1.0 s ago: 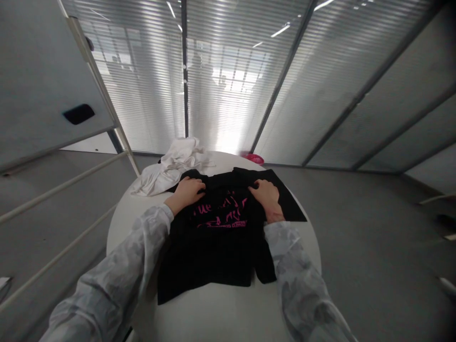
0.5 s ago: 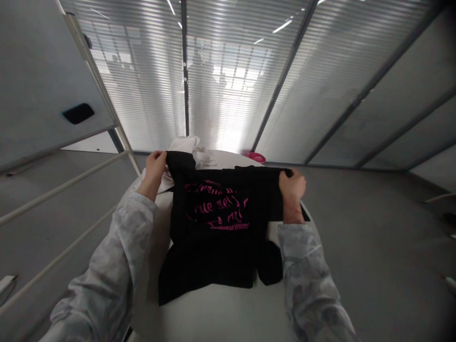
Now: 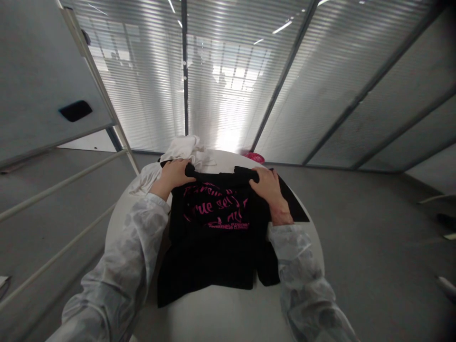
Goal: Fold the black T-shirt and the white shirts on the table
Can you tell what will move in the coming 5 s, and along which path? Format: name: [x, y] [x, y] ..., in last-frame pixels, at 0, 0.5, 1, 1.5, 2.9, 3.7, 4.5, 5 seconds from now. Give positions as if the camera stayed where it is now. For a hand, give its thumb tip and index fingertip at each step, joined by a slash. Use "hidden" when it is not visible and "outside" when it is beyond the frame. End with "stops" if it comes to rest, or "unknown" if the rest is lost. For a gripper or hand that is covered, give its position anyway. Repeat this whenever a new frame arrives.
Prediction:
left hand: [219, 177]/[216, 165] [206, 172]/[205, 166] [210, 169]/[215, 164] [215, 190]/[218, 185] [221, 201]/[218, 189] [219, 196]/[219, 195] [222, 162]/[222, 159] [220, 175]/[222, 162]
right hand: [276, 179]/[277, 169] [274, 182]/[273, 182] [282, 183]/[284, 189] [271, 192]/[266, 186] [272, 195]/[269, 188] [275, 182]/[272, 183] [281, 171]/[283, 160] [272, 187]/[277, 176]

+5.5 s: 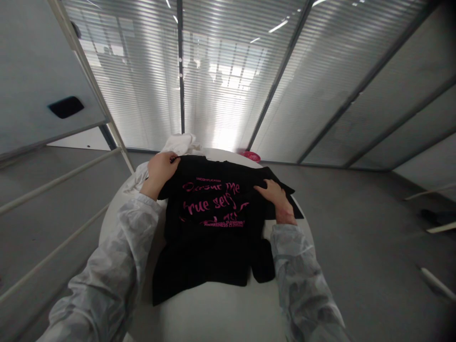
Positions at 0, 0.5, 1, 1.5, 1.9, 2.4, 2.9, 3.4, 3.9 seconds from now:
left hand: [204, 159]/[201, 159] [199, 171]/[195, 166] [191, 163]/[192, 151] [208, 163]/[217, 156] [226, 215]/[225, 205] [218, 203]/[222, 200] stops

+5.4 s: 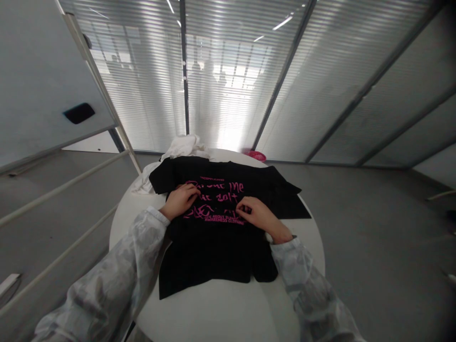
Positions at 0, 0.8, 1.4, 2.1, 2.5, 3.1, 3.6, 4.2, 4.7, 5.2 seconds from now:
left hand: [221, 195]/[225, 195] [222, 195]/[225, 195] [222, 194]/[223, 191] [191, 173]/[187, 169] [166, 171]/[168, 167] [173, 170]/[177, 170] [192, 162]/[190, 165] [218, 171]/[215, 170] [207, 152]/[205, 153] [209, 156]/[206, 159]
right hand: [262, 210]/[262, 212] [259, 214]/[262, 212] [259, 214]/[261, 216] [273, 196]/[271, 196] [285, 193]/[288, 186] [303, 193]/[301, 194] [291, 178]/[290, 182] [282, 175]/[285, 173] [295, 163]/[298, 162] [297, 166]/[296, 168]

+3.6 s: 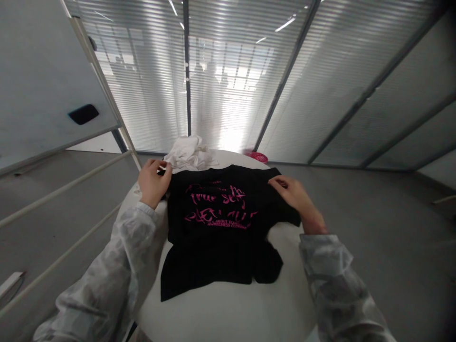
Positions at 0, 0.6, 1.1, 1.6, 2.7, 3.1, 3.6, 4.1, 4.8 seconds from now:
black T-shirt with pink lettering: [219, 220] [220, 220] [220, 219] [220, 219] [220, 220] [218, 219] [217, 228] [217, 243] [219, 240]
left hand: [194, 163]/[193, 166] [220, 172]/[217, 171] [210, 153]/[207, 154] [211, 157]/[208, 160] [216, 165]/[218, 160] [229, 195]/[230, 189] [229, 237]/[231, 235] [235, 206]/[238, 202] [215, 159]/[209, 156]
right hand: [293, 180]/[292, 183] [284, 177]/[287, 174] [298, 164]/[301, 164] [300, 168]/[299, 169] unknown

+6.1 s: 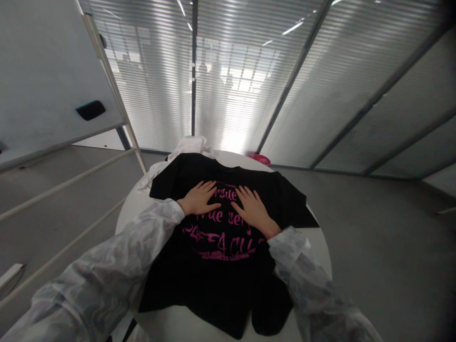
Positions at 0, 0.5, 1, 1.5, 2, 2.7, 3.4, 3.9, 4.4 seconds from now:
left hand: [245, 205]/[244, 188] [244, 209]/[244, 190] [239, 202]/[241, 190] [239, 205]/[241, 190] [240, 212]/[241, 190] [239, 213]/[241, 190] [231, 194]/[233, 184] [195, 168]/[192, 170] [240, 205]/[246, 190]

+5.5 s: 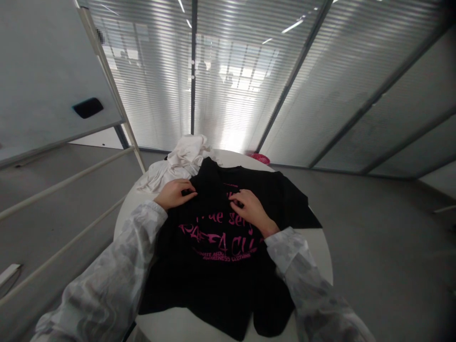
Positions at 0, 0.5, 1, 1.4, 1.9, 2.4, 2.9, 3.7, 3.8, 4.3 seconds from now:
left hand: [222, 193]/[220, 193] [223, 201]/[219, 196] [223, 198]/[216, 198] [222, 191]/[211, 191] [218, 187]/[212, 191] [223, 197]/[213, 199] [223, 195]/[214, 194] [217, 190]/[212, 193] [217, 190]/[212, 193] [227, 204]/[226, 194]
right hand: [256, 202]/[252, 201] [279, 188]/[274, 184] [265, 192]/[269, 193] [265, 194]/[267, 187] [271, 192]/[269, 191] [277, 187]/[281, 180] [264, 194]/[264, 189] [264, 194]/[262, 191] [264, 194]/[263, 191] [261, 197]/[261, 190]

